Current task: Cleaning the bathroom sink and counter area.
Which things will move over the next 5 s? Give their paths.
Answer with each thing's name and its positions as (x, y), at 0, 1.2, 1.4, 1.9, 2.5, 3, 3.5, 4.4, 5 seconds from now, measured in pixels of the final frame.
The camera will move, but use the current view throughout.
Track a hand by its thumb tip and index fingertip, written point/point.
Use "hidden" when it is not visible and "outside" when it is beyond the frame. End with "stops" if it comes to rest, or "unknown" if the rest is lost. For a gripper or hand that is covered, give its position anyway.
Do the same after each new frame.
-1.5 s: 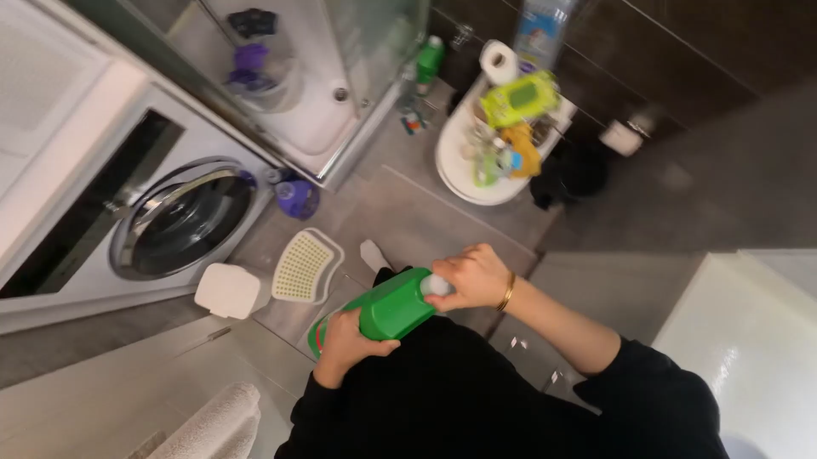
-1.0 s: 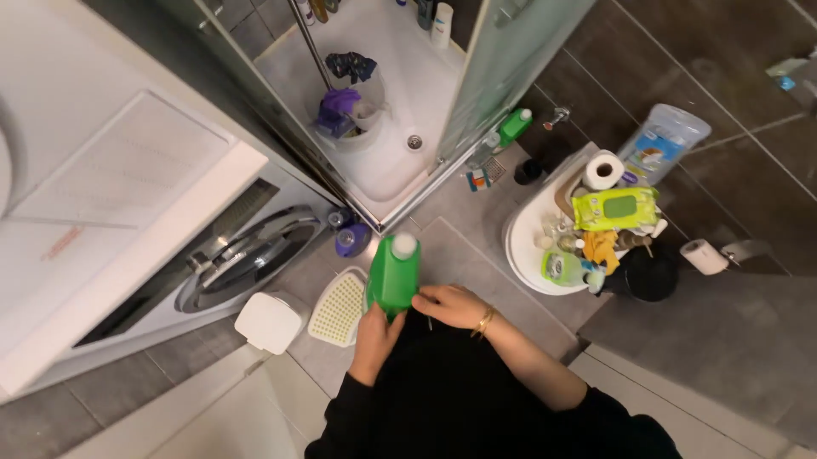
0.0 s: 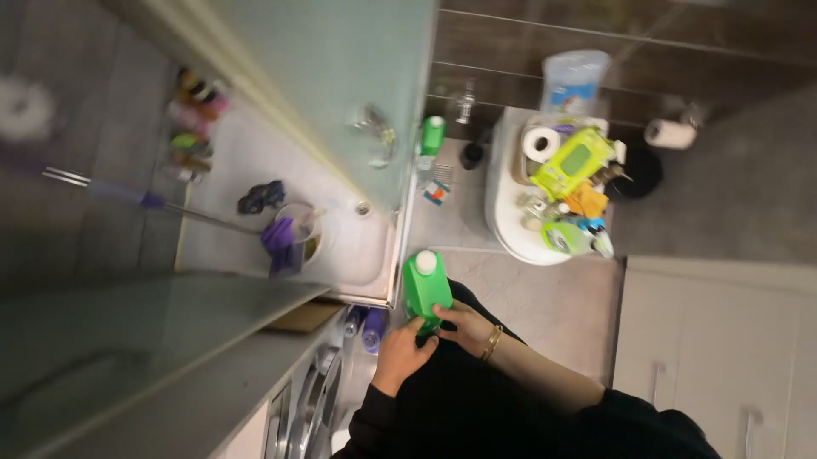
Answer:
green detergent bottle with white cap: (426, 288) (460, 138) stops
yellow cleaning cloth: (586, 200) (586, 200) (586, 200) (586, 200) (593, 195) (597, 189) outside outside outside
left hand: (435, 339)/(427, 318) (409, 306)/(404, 301) (407, 305)/(404, 300) (444, 291)/(441, 282) (539, 317)/(532, 307) (490, 327)/(483, 317) (749, 325)/(748, 299) outside outside
right hand: (435, 309)/(425, 300) (456, 149)/(455, 151) (453, 171)/(456, 160) (491, 286)/(487, 276) (601, 211)/(598, 204) (598, 201)/(600, 187) outside outside outside

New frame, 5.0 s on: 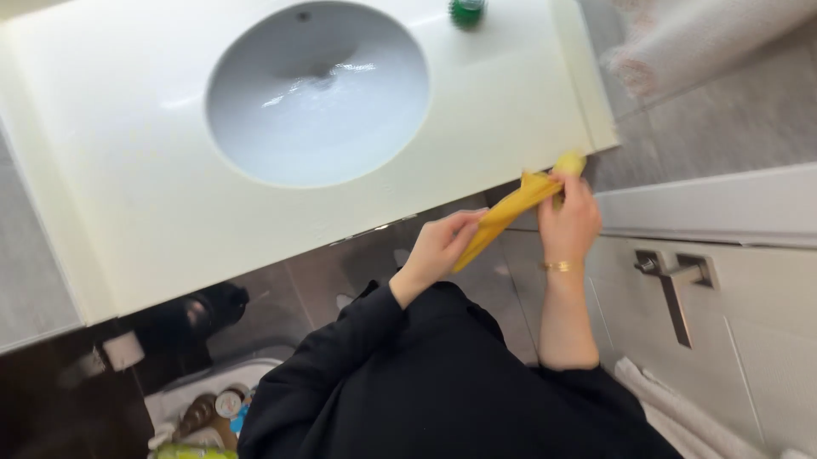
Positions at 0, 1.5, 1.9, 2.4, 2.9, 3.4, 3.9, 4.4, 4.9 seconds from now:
yellow cleaning cloth: (513, 207) (341, 199) (347, 203) (224, 240) (150, 235) (90, 81) (156, 19) (216, 13) (165, 164)
left hand: (476, 227)/(481, 215) (270, 317)/(271, 310) (233, 399)/(236, 393) (154, 393)/(159, 384) (129, 350)/(141, 342) (149, 312)/(164, 307) (140, 267)/(159, 266) (144, 321)/(164, 318) (112, 342)/(135, 334)
right hand: (543, 190)/(551, 178) (369, 219)/(346, 200) (398, 222)/(378, 248) (257, 274)/(229, 297) (147, 263)/(117, 276) (45, 98)/(26, 64) (137, 27)/outside (190, 31)/outside (159, 201)/(133, 177)

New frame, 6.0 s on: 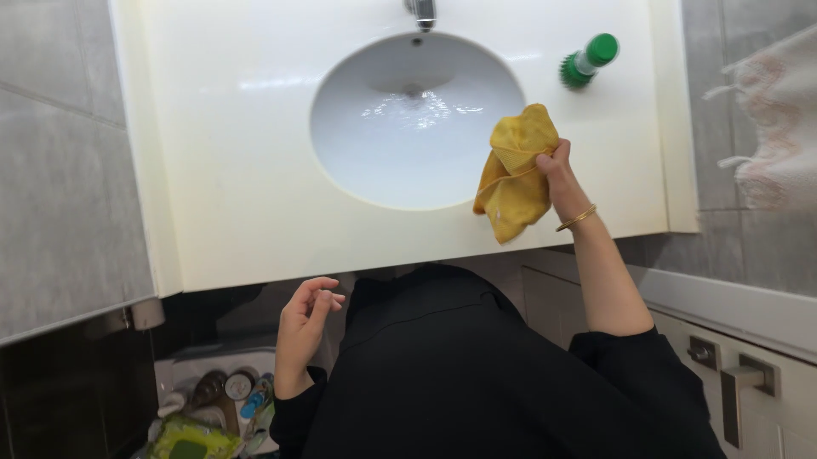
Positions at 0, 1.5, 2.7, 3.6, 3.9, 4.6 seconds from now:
yellow cleaning cloth: (517, 172) (615, 53) (613, 82) (465, 204) (333, 226) (420, 229)
green scrub brush: (587, 61) (483, 98) (407, 94) stops
left hand: (328, 292)/(335, 283) (495, 102)/(484, 72) (371, 201)/(345, 177) (266, 387)/(246, 377) (276, 404)/(258, 391) (300, 416)/(286, 402)
right hand: (538, 155)/(544, 141) (593, 44)/(628, 20) (584, 78)/(609, 55) (444, 218)/(464, 191) (317, 237)/(312, 216) (466, 270)/(449, 250)

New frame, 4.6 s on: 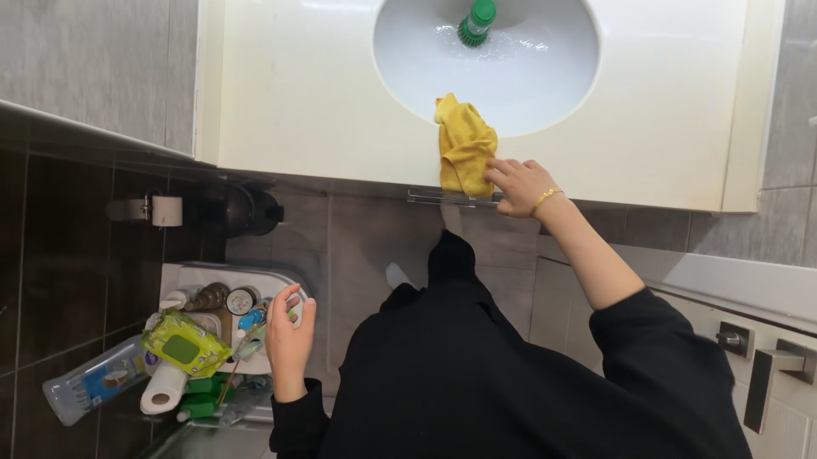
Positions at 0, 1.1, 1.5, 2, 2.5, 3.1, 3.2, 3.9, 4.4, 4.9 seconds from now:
yellow cleaning cloth: (465, 148) (307, 125) (294, 86) outside (287, 35) outside outside outside outside (251, 18)
left hand: (309, 301)/(297, 286) (282, 268)/(267, 266) (213, 211)/(204, 206) (221, 224)/(225, 222) (229, 203)/(235, 204) (228, 207)/(231, 207) (228, 201)/(231, 201) (237, 191)/(244, 193) (254, 249)/(257, 249) (235, 246)/(244, 247)
right hand: (502, 200)/(489, 176) (278, 169)/(249, 161) (259, 117)/(237, 112) outside (273, 61)/(250, 54) outside outside outside outside (223, 35)/(229, 2)

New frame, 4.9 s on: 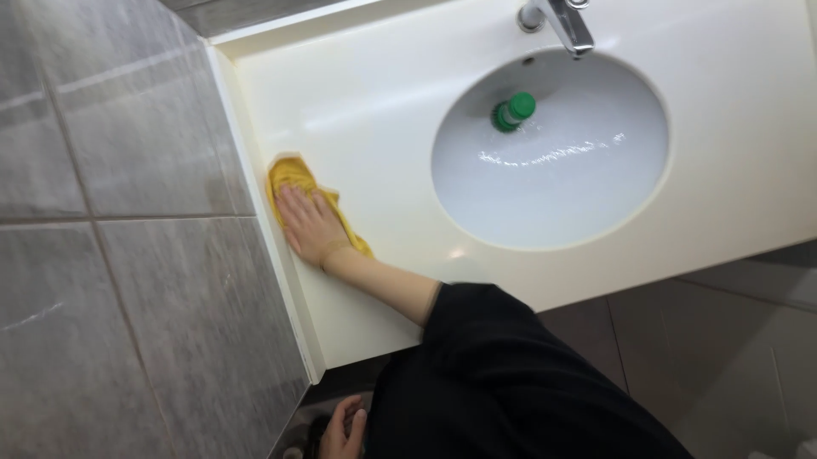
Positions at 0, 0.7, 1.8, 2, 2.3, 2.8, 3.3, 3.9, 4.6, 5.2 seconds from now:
yellow cleaning cloth: (306, 204) (344, 193) (584, 247) (615, 258) (781, 192) outside (601, 25) (674, 121) (769, 169) (674, 120)
left hand: (355, 411)/(358, 401) (356, 399)/(358, 390) outside/(500, 447) (538, 429)/(520, 411) (664, 336)/(645, 313) (648, 250)/(621, 246) (662, 258)/(629, 256) (600, 382)/(579, 373) (591, 447)/(565, 430) (622, 413)/(596, 401)
right hand: (286, 231)/(280, 197) (324, 222)/(311, 187) (559, 267)/(560, 234) (598, 285)/(605, 250) (743, 186)/(792, 157) outside (583, 51)/(562, 31) (668, 117)/(668, 92) (748, 196)/(742, 175) (672, 157)/(684, 145)

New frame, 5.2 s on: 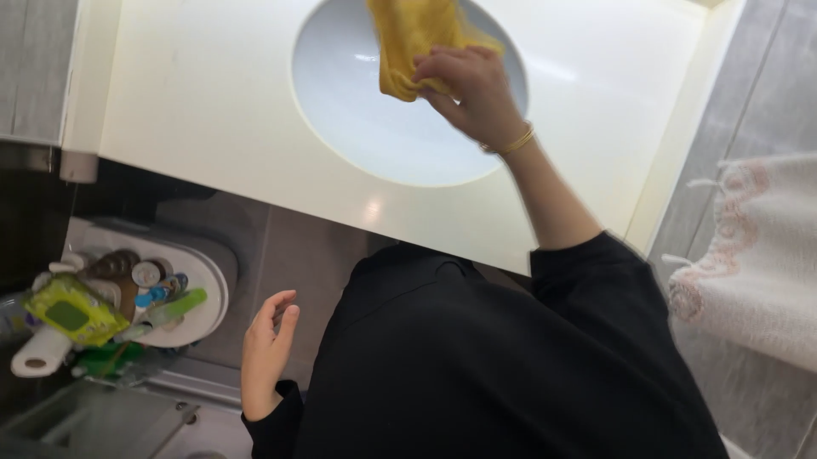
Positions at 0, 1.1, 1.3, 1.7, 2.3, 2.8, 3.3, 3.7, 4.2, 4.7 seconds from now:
yellow cleaning cloth: (421, 38) (415, 60) (394, 23) (199, 205) (120, 310) (145, 279) (162, 270) (97, 302) (94, 295) (94, 295)
glass reed diffuser with sticks: hidden hidden hidden (144, 325) (144, 325) (144, 325) (151, 326) (126, 343) (65, 374) outside
small clear bottle with white cap: hidden hidden hidden hidden (149, 304) (149, 304) (149, 304) (149, 304) (172, 294) (92, 315)
left hand: (293, 305)/(289, 294) (303, 295)/(299, 284) (293, 314)/(290, 304) (248, 361)/(249, 351) (162, 413)/(167, 407) (176, 329)/(167, 335) (176, 311)/(153, 324) (155, 330)/(134, 342) (106, 354)/(86, 367) (59, 387)/(24, 404)
right hand: (424, 89)/(426, 73) outside (424, 16)/(436, 15) (241, 141)/(247, 131) (153, 282)/(150, 282) (169, 253)/(167, 256) (177, 247)/(179, 247) (131, 289)/(119, 294) (176, 295)/(163, 297) (105, 317)/(76, 323)

